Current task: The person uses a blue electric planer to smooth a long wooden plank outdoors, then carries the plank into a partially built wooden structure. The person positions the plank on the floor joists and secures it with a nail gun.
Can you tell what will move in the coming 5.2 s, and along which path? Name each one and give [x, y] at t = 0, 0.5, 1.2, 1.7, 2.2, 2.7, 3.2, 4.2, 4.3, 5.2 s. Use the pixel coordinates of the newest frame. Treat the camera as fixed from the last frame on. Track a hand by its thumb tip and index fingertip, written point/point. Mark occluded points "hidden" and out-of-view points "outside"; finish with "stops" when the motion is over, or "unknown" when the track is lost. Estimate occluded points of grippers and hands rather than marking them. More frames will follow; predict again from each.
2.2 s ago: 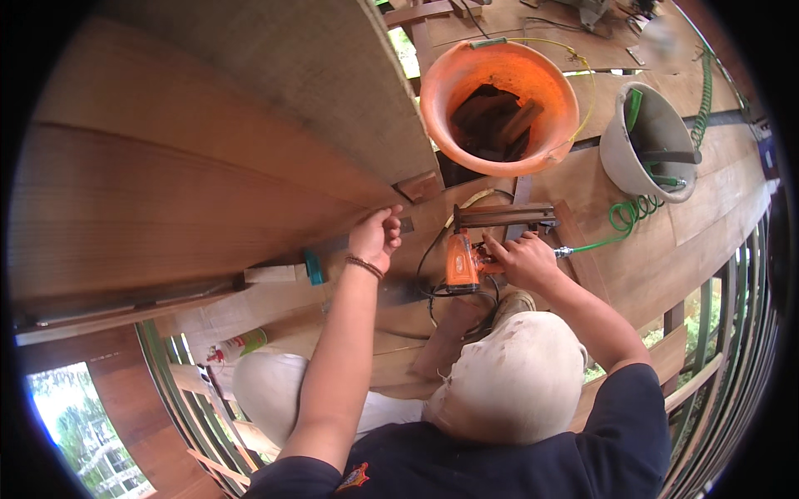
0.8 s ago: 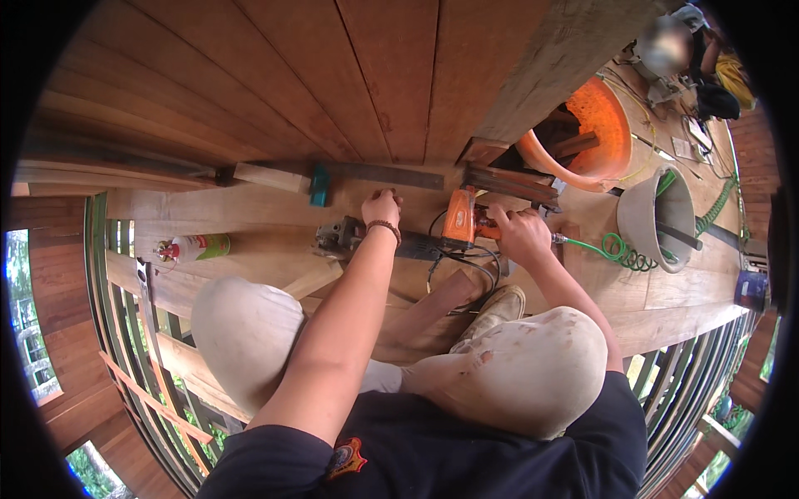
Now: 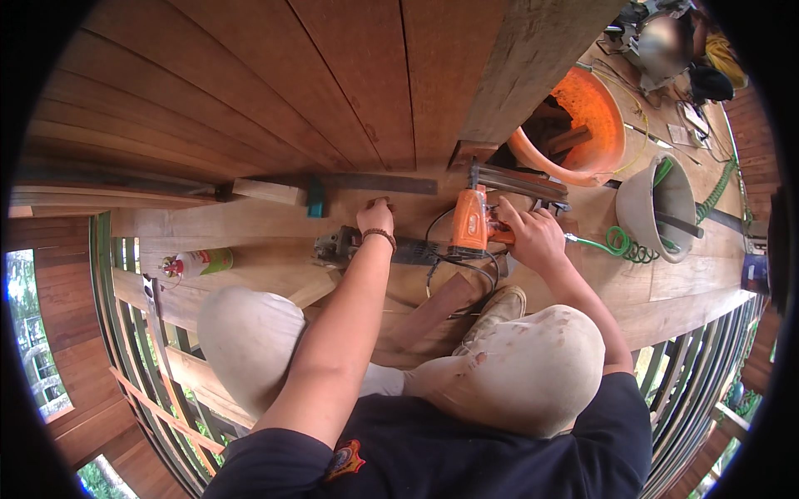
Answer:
orange pneumatic nail gun: [492, 212] [491, 212] [496, 212] [603, 289] [630, 298] [626, 305] stops
thick pale wood block: [268, 192] [268, 192] [268, 192] [268, 192] [268, 192] [263, 201] [270, 205] [433, 193] [437, 182] [433, 172]
left hand: [383, 198]/[385, 198] [383, 199]/[389, 199] [379, 192]/[381, 193] [385, 184]/[387, 185] [340, 197]/[329, 202] [264, 185]/[244, 198] [262, 203]/[263, 208] [382, 184]/[384, 179] [384, 183]/[383, 180] [386, 166]/[383, 170]
right hand: [513, 233]/[503, 204] [511, 234]/[499, 207] [518, 235]/[507, 208] [585, 315]/[602, 300] [619, 311]/[624, 314] [553, 279]/[560, 269] [497, 258]/[498, 247] [488, 186]/[474, 192] [492, 172]/[469, 183] [480, 170]/[474, 173]

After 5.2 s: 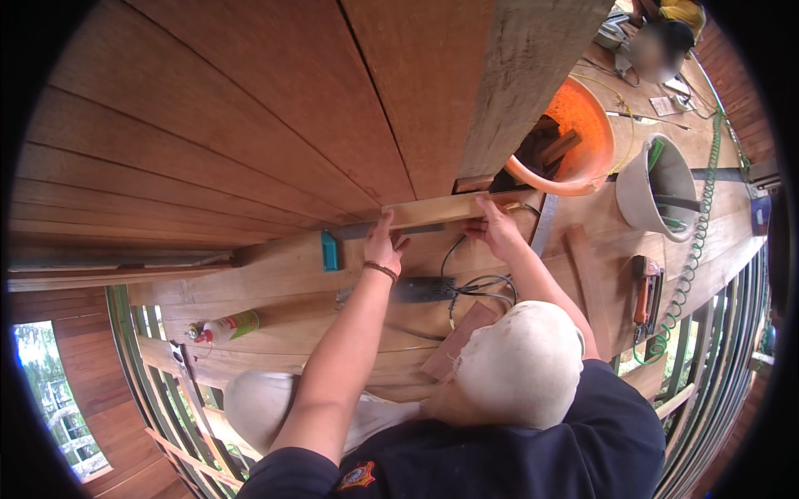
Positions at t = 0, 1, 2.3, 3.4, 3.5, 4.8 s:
thick pale wood block: [434, 210] [436, 210] [507, 234] [529, 250] [528, 242] [534, 237]
short reddish wood board: [456, 341] [456, 341] [456, 341] [467, 346] [458, 348] [435, 225]
left hand: [389, 211]/[387, 214] [387, 209]/[388, 209] [379, 236]/[378, 242] [451, 358]/[449, 342] [447, 358]/[447, 343] [391, 227]/[396, 227]
right hand: [479, 197]/[474, 199] [468, 210]/[468, 205] [548, 225]/[541, 220] [559, 243]/[559, 256] [556, 242]/[557, 257] [481, 234]/[477, 222]

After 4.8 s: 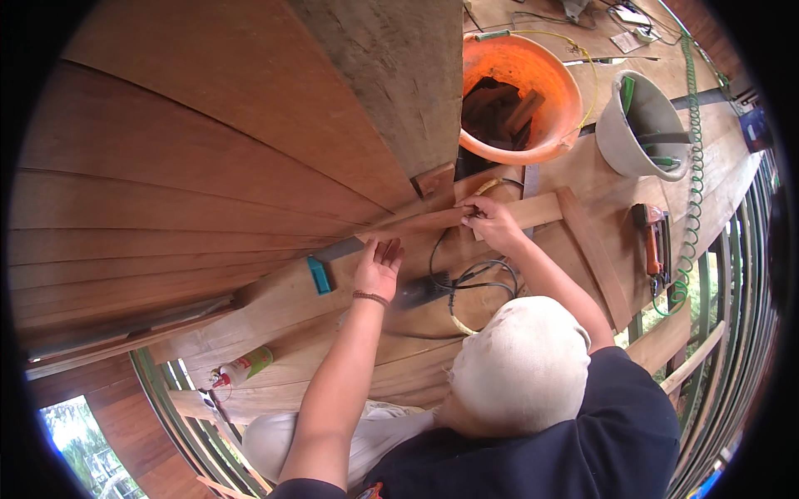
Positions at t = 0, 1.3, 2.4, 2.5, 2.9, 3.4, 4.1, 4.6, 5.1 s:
short reddish wood board: [415, 225] [405, 208] [457, 256] [443, 264] [405, 283] [553, 199] [530, 133] stops
small pale wood block: [347, 367] [347, 367] [347, 367] [347, 367] [364, 360] [306, 360] [302, 342] stops
long thin brown board: [595, 254] [595, 254] [595, 254] [595, 254] [595, 254] [595, 254] [582, 242] [597, 191] [443, 225]
left hand: [372, 237]/[379, 235] [378, 215]/[380, 216] [286, 316]/[288, 323] [290, 344]/[293, 350] [351, 390]/[341, 367] [296, 383]/[284, 368] [272, 298]/[271, 288] [418, 273]/[420, 238] [374, 268]/[386, 252]
right hand: [464, 223]/[457, 211] [443, 192]/[458, 186] [515, 219]/[506, 204] [496, 226]/[486, 212] [448, 240]/[437, 230] [619, 205]/[615, 190] [584, 267]/[594, 242] [625, 199]/[603, 150] [480, 209]/[472, 209]

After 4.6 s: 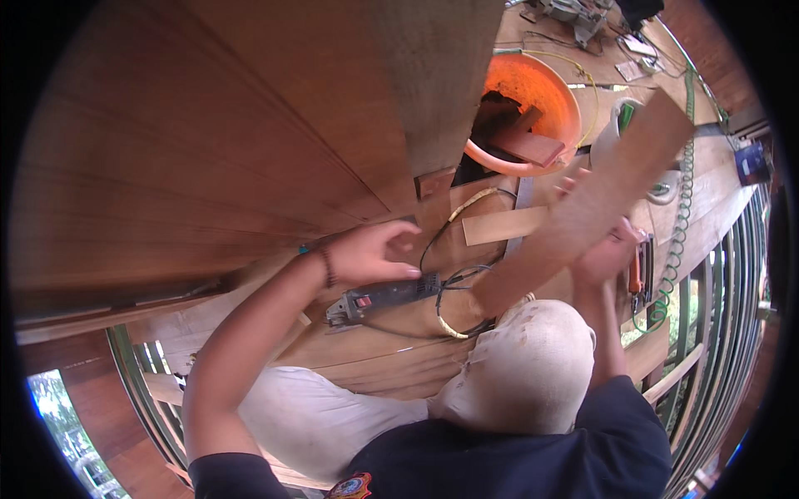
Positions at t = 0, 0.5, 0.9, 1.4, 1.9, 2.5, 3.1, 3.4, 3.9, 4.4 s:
thick pale wood block: [503, 226] [503, 226] [503, 226] [503, 226] [503, 226] [503, 226] [490, 219] [424, 246] [226, 288] [222, 284]
long thin brown board: [587, 206] [436, 228] [406, 227] [407, 229] [371, 234] [333, 230] [296, 266] [300, 262] [306, 268] [288, 269]
left hand: [413, 269]/[415, 236] [366, 263]/[379, 248] [350, 250]/[352, 242] [324, 252]/[323, 239] [311, 248]/[319, 246] [288, 232]/[300, 229] [230, 269]/[250, 268] [242, 273]/[260, 268] [254, 273]/[267, 267] [255, 268]/[265, 257]
right hand: [613, 215]/[596, 169] [475, 214]/[466, 214] [459, 204]/[452, 208] [499, 208]/[491, 207] [463, 219]/[448, 220] [432, 222]/[431, 212] [528, 239]/[513, 208] [470, 247]/[446, 203] [272, 272]/[255, 249] [267, 272]/[253, 259]

